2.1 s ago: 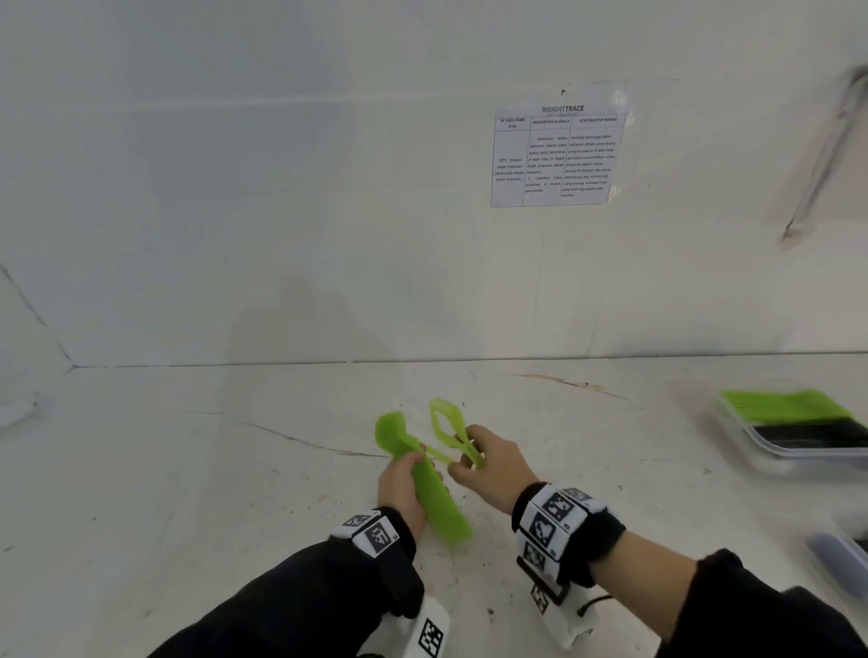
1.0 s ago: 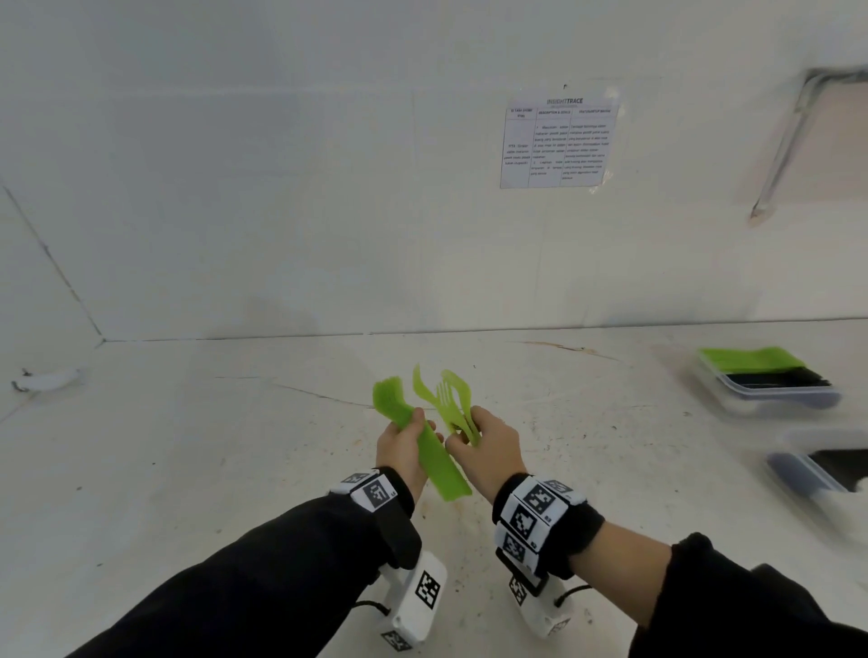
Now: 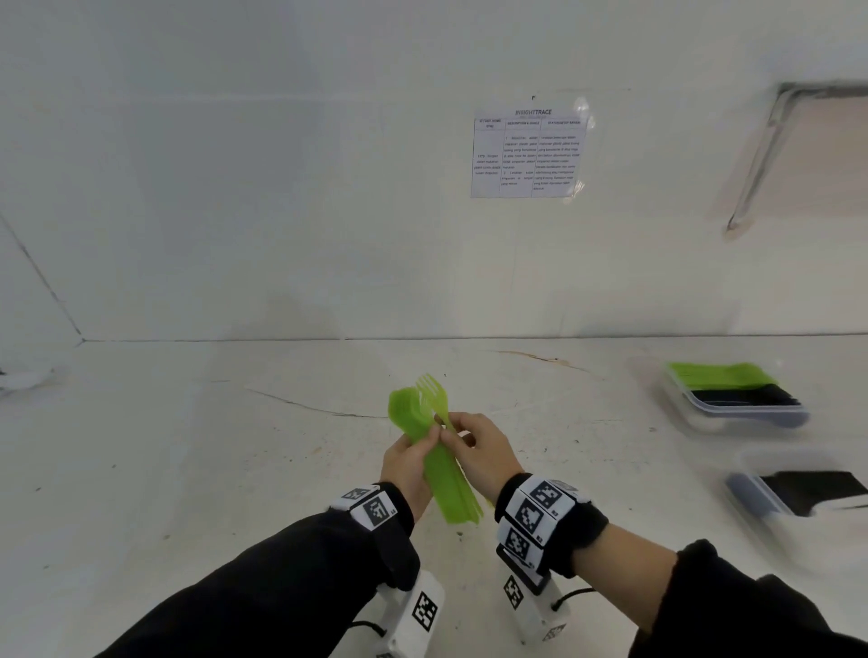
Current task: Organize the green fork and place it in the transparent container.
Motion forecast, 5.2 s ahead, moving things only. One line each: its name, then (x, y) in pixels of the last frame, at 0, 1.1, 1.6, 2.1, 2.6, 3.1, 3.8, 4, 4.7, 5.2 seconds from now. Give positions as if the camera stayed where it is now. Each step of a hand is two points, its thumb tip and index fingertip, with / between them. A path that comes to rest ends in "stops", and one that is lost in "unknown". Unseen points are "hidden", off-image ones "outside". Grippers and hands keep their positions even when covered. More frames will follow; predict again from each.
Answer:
bunch of green plastic forks: (435, 456) (506, 465) (587, 450) (716, 418) (764, 454) (773, 480) (754, 479) (758, 479) (511, 470) (511, 470)
transparent container with forks: (811, 509) (811, 509) (811, 509) (811, 509) (811, 509) (785, 497) (797, 504) (801, 503) (800, 488) (666, 449)
left hand: (438, 428)/(451, 424) (533, 455)/(534, 442) (632, 450)/(624, 428) (759, 434)/(749, 416) (809, 456)/(810, 413) outside/(730, 438) (855, 560)/(733, 445) (855, 561)/(733, 445) (771, 493)/(712, 453) (568, 444)/(599, 450)
right hand: (440, 426)/(437, 414) (539, 460)/(522, 436) (601, 428)/(611, 403) (795, 415)/(787, 411) (860, 482)/(803, 430) outside/(829, 469) (841, 498)/(797, 465) (837, 495)/(790, 453) outside (846, 430)/(830, 425)

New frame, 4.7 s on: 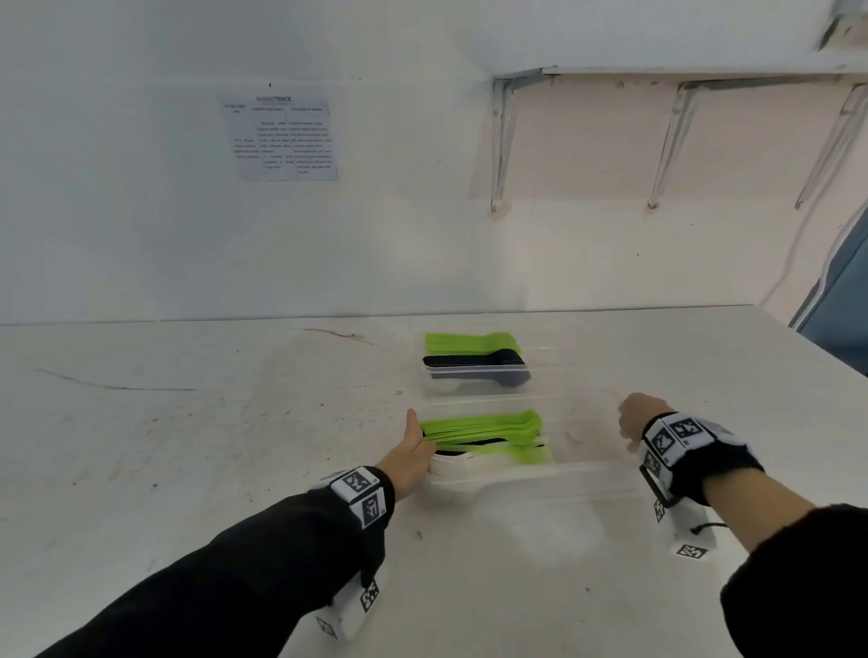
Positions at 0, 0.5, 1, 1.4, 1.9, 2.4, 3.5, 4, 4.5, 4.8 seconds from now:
transparent container with forks: (523, 441) (381, 408) (265, 434) (279, 435) (261, 443) stops
clear ribbed plastic lid: (542, 495) (542, 495) (530, 482) (521, 471) (509, 459) (521, 453) (233, 425) (225, 427) stops
left hand: (432, 437)/(409, 407) (266, 401)/(273, 403) (156, 426)/(159, 407) (154, 410)/(146, 377) (435, 431)/(426, 409) (415, 438)/(407, 428) (131, 435)/(128, 410) (119, 442)/(131, 446) (123, 443)/(127, 461) (127, 447)/(128, 456)
right hand: (628, 423)/(630, 419) (486, 378)/(493, 377) (357, 404)/(366, 404) (378, 395)/(389, 414) (585, 417)/(589, 413) (613, 414)/(617, 410) (340, 423)/(361, 402) (340, 430)/(370, 406) (363, 417)/(376, 425) (357, 423)/(372, 433)

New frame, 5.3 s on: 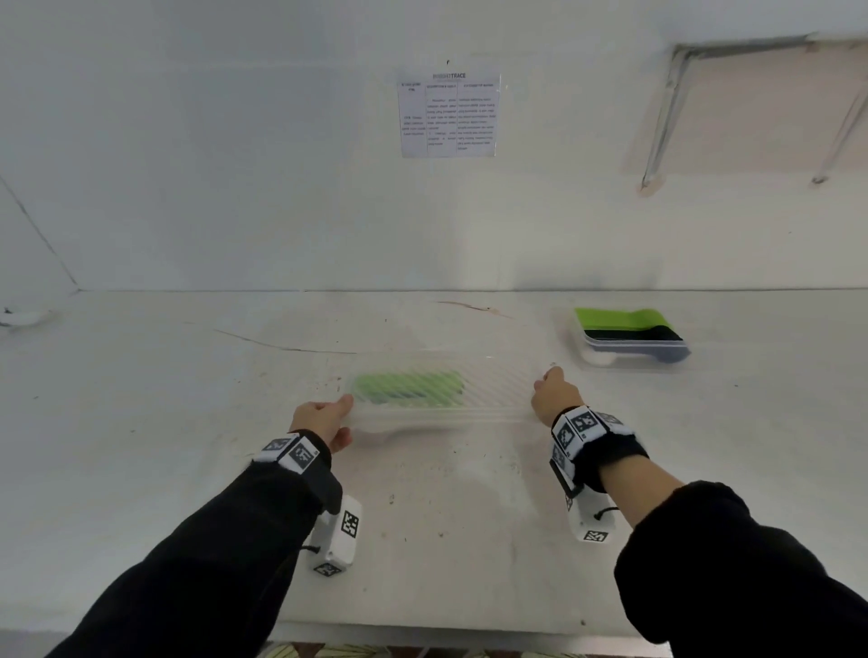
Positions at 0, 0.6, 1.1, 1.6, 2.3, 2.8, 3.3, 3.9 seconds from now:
transparent container with forks: (445, 400) (436, 403) (439, 406) (442, 402) (444, 403) (444, 401) (444, 400) (428, 311)
clear ribbed plastic lid: (445, 384) (436, 385) (439, 387) (442, 385) (444, 387) (444, 386) (445, 386) (429, 299)
left hand: (349, 395)/(339, 409) (348, 350)/(345, 368) (353, 357)/(351, 367) (348, 358)/(341, 381) (351, 367)/(337, 391) (365, 379)/(341, 364) (367, 379)/(348, 356) (372, 285)/(356, 275)
right hand: (545, 389)/(549, 386) (521, 390)/(535, 382) (533, 354)/(536, 367) (533, 355)/(539, 367) (542, 367)/(552, 374) (524, 369)/(541, 354) (519, 367)/(538, 349) (488, 289)/(507, 287)

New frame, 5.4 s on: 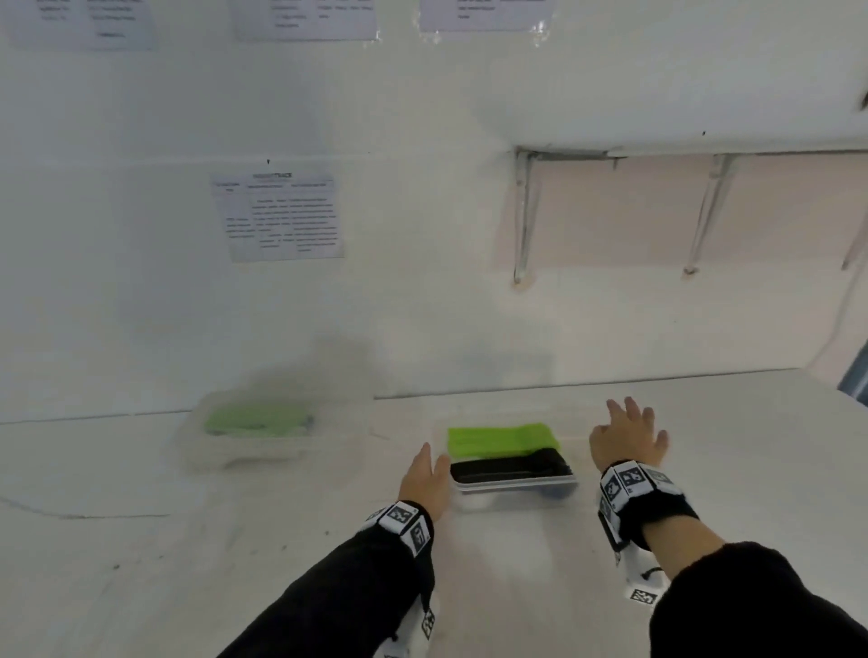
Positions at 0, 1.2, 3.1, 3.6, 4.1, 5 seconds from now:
transparent container with green and black spoons: (532, 464) (383, 591) (339, 634) stops
clear ribbed plastic lid: hidden (560, 498) (561, 476) (565, 402) (393, 501) (333, 608)
left hand: (444, 455)/(426, 440) (234, 572)/(244, 560) unknown
right hand: (608, 425)/(614, 398) (516, 563)/(515, 535) (637, 460)/(634, 455) (665, 427)/(656, 406) (534, 453)/(519, 482) (476, 577)/(482, 555)

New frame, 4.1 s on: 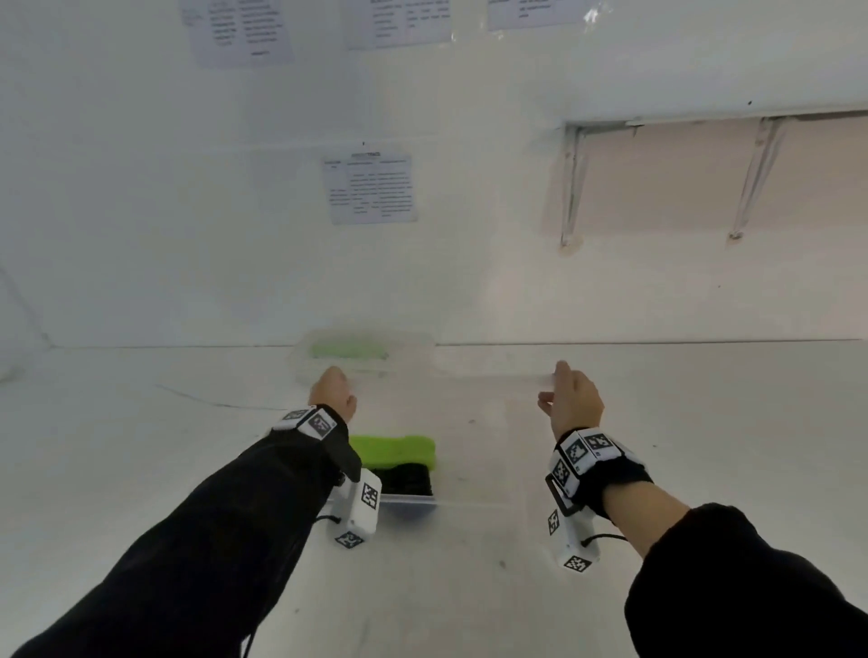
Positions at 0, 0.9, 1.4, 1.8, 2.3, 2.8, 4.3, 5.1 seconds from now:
transparent container with green and black spoons: (427, 475) (427, 475) (401, 480) (399, 480) (406, 477) (412, 480) (413, 479) (530, 363)
clear ribbed plastic lid: (450, 387) (405, 458) (402, 460) (400, 461) (407, 460) (413, 462) (415, 460) (530, 351)
left hand: (351, 394)/(344, 387) (313, 452)/(306, 446) (304, 460)/(315, 468) (306, 432)/(302, 491) (310, 437)/(304, 448) (330, 412)/(324, 430) (321, 449)/(317, 442) (486, 372)/(465, 340)
right hand: (560, 363)/(546, 382) (509, 452)/(516, 443) (513, 447)/(524, 445) (511, 440)/(533, 455) (513, 443)/(520, 454) (508, 422)/(515, 413) (484, 446)/(523, 434) (590, 348)/(605, 344)

